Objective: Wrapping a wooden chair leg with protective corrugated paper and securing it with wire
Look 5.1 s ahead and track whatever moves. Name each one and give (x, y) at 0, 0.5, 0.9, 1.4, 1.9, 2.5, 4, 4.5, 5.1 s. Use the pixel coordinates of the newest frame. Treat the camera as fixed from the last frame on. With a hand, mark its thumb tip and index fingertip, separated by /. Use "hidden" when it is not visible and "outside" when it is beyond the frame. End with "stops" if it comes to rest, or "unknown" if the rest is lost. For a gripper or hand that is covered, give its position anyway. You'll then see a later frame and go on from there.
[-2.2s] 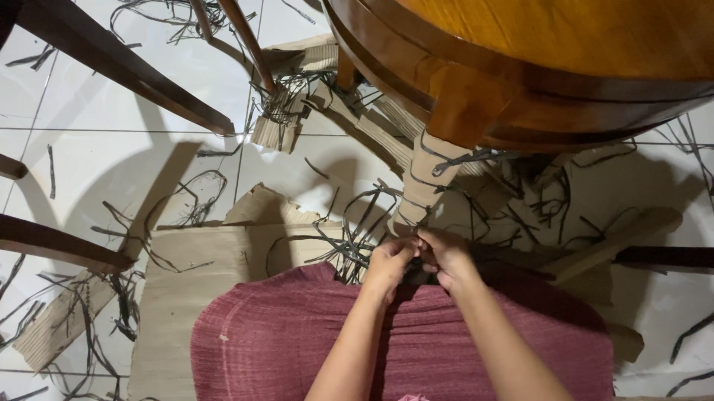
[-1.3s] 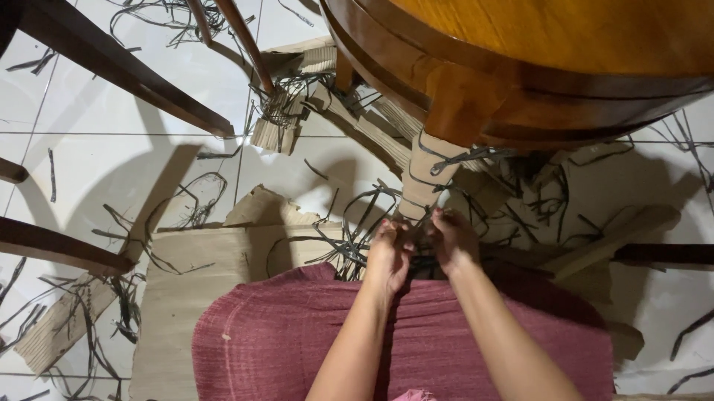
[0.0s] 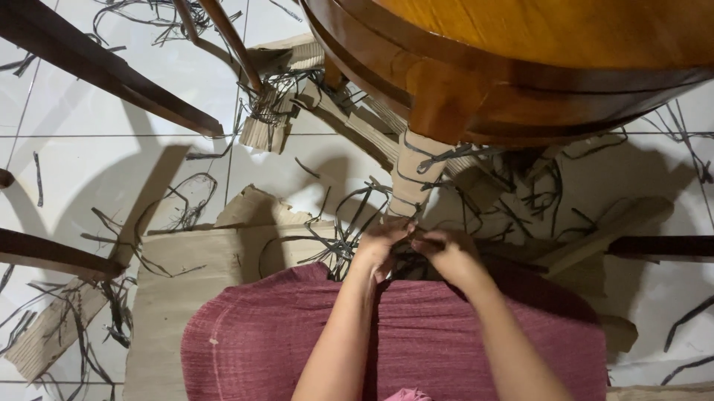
right hand: (410, 251)/(419, 245) (413, 225)/(416, 221) (410, 222)/(412, 223) (411, 230)/(411, 223) (415, 227)/(413, 224) (410, 224)/(415, 225) (415, 229)/(412, 225) (416, 229)/(413, 225) (411, 222)/(416, 218)

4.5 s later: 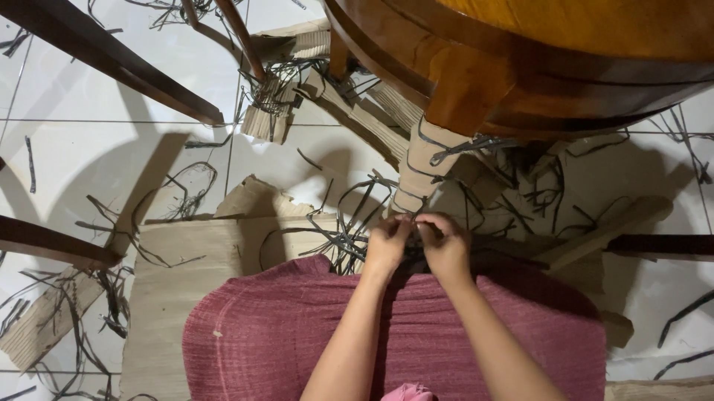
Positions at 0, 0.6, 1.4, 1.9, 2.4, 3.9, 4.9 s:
black tie string: hidden hidden hidden hidden hidden (371, 249) (469, 232)
left hand: (411, 221)/(413, 222) (409, 221)/(411, 219) (412, 220)/(413, 218) (417, 224)/(417, 220) (416, 224)/(411, 220) (414, 322)/(395, 307) (411, 306)/(398, 308)
right hand: (420, 224)/(417, 220) (413, 217)/(418, 213) (420, 221)/(422, 214) (421, 222)/(418, 218) (418, 217)/(420, 218) (383, 255)/(381, 257) (504, 224)/(493, 213)

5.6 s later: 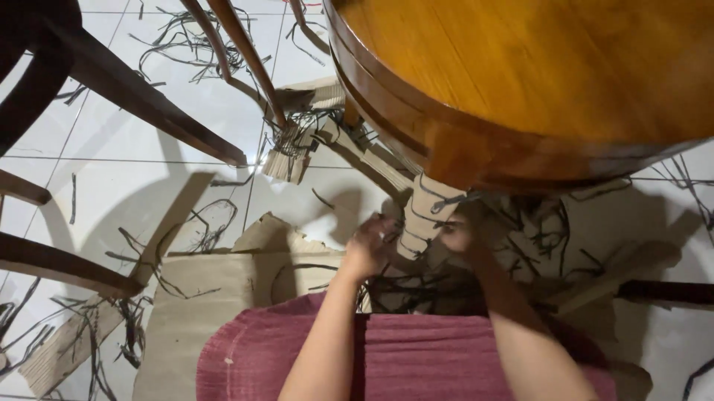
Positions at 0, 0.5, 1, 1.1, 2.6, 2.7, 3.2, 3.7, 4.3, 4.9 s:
black tie string: (422, 231) (403, 263) (419, 270) (420, 270) (389, 248) (389, 250) (392, 255) (393, 258) (392, 256) (399, 248)
left hand: (390, 241)/(394, 218) (399, 261)/(390, 261) (417, 271)/(410, 262) (417, 272)/(410, 263) (383, 258)/(380, 251) (383, 259)/(380, 250) (394, 259)/(388, 254) (395, 269)/(393, 262) (365, 251)/(357, 242) (380, 250)/(382, 249)
right hand: (440, 221)/(442, 222) (432, 247)/(437, 255) (435, 278)/(435, 272) (439, 277)/(440, 276) (392, 248)/(400, 226) (399, 249)/(409, 241) (397, 252)/(397, 246) (402, 254)/(401, 262) (411, 251)/(417, 254) (411, 239)/(418, 246)

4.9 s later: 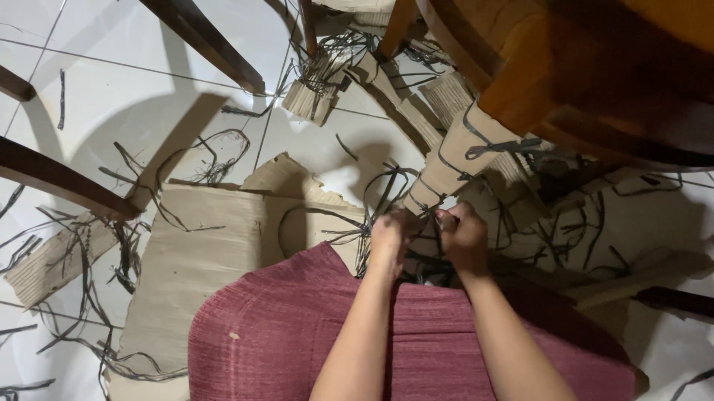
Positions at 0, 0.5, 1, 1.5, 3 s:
left hand: (403, 216)/(405, 215) (420, 223)/(414, 221) (422, 230)/(415, 222) stops
right hand: (440, 211)/(447, 219) (438, 227)/(445, 227) (424, 244)/(428, 244) (425, 232)/(427, 225) (423, 228)/(421, 223)

